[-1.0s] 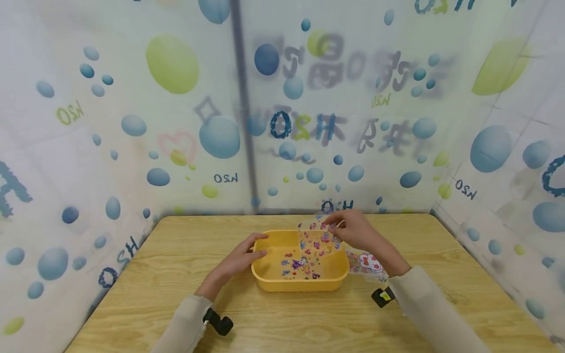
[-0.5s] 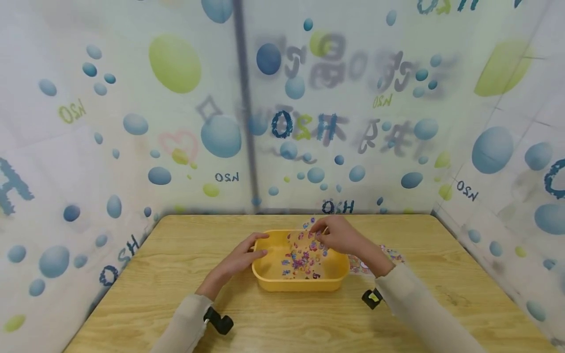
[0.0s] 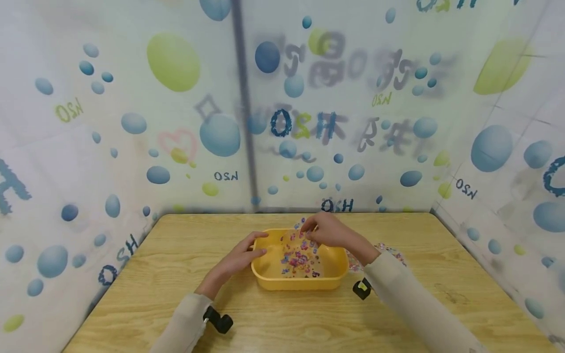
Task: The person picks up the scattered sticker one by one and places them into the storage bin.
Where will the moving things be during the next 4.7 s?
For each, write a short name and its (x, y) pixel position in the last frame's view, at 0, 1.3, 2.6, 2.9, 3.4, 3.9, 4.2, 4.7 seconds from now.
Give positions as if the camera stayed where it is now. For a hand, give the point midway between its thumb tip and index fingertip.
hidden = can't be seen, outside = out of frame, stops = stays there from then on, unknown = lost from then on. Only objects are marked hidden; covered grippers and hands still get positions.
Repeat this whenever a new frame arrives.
clear sheet of small colorful stickers: (299, 246) (301, 256) (301, 261) stops
right hand: (299, 235) (303, 241) (310, 256) (309, 258) (309, 258) (308, 253) (313, 244) (344, 233)

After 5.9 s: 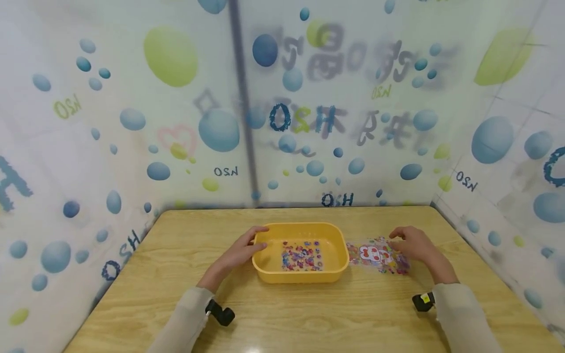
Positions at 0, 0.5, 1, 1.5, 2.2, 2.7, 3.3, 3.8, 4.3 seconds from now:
right hand: (385, 242) (388, 250) (388, 252) (389, 253) (389, 254) (388, 258) (388, 256) stops

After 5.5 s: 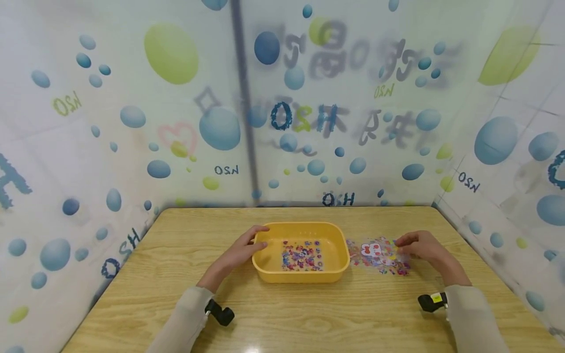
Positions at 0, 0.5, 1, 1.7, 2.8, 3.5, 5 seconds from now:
sticker sheet with white cat and red bows: (372, 249) (375, 244) (380, 236) (380, 226) (357, 226) (352, 229) (316, 238)
right hand: (394, 247) (397, 238) (403, 231) (405, 222) (381, 220) (374, 221) (333, 226)

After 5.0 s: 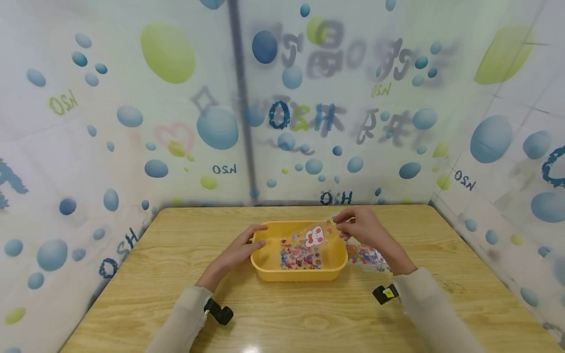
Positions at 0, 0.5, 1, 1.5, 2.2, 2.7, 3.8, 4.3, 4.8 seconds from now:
sticker sheet with white cat and red bows: (314, 236) (302, 234) (287, 235) (286, 241) (290, 245) (292, 248) stops
right hand: (331, 225) (314, 221) (299, 220) (294, 225) (302, 227) (307, 231) (313, 238) (313, 240) (312, 243)

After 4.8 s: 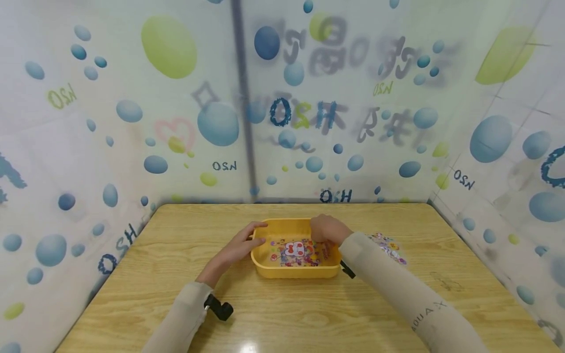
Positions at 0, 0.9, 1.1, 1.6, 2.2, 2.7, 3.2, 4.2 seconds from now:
right hand: (312, 240) (320, 221) (330, 219) (364, 220) (390, 240) (391, 249) (394, 250) (396, 251)

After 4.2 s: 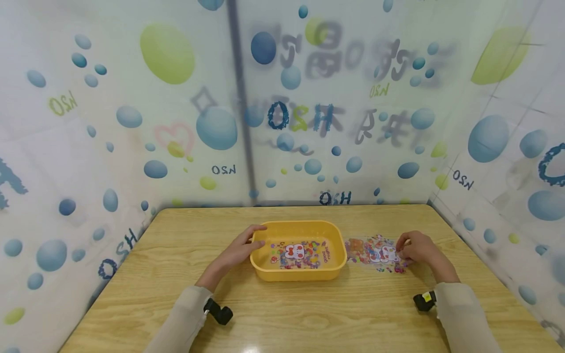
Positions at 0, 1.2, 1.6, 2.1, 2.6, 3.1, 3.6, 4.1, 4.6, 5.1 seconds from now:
sticker sheet with orange bear and white character: (374, 249) (380, 245) (383, 243) (387, 238) (390, 234) (391, 230) (392, 223) (389, 220) (383, 219) (366, 222)
right hand: (396, 253) (400, 238) (402, 234) (405, 229) (408, 225) (409, 221) (411, 216) (410, 212) (405, 211) (388, 213)

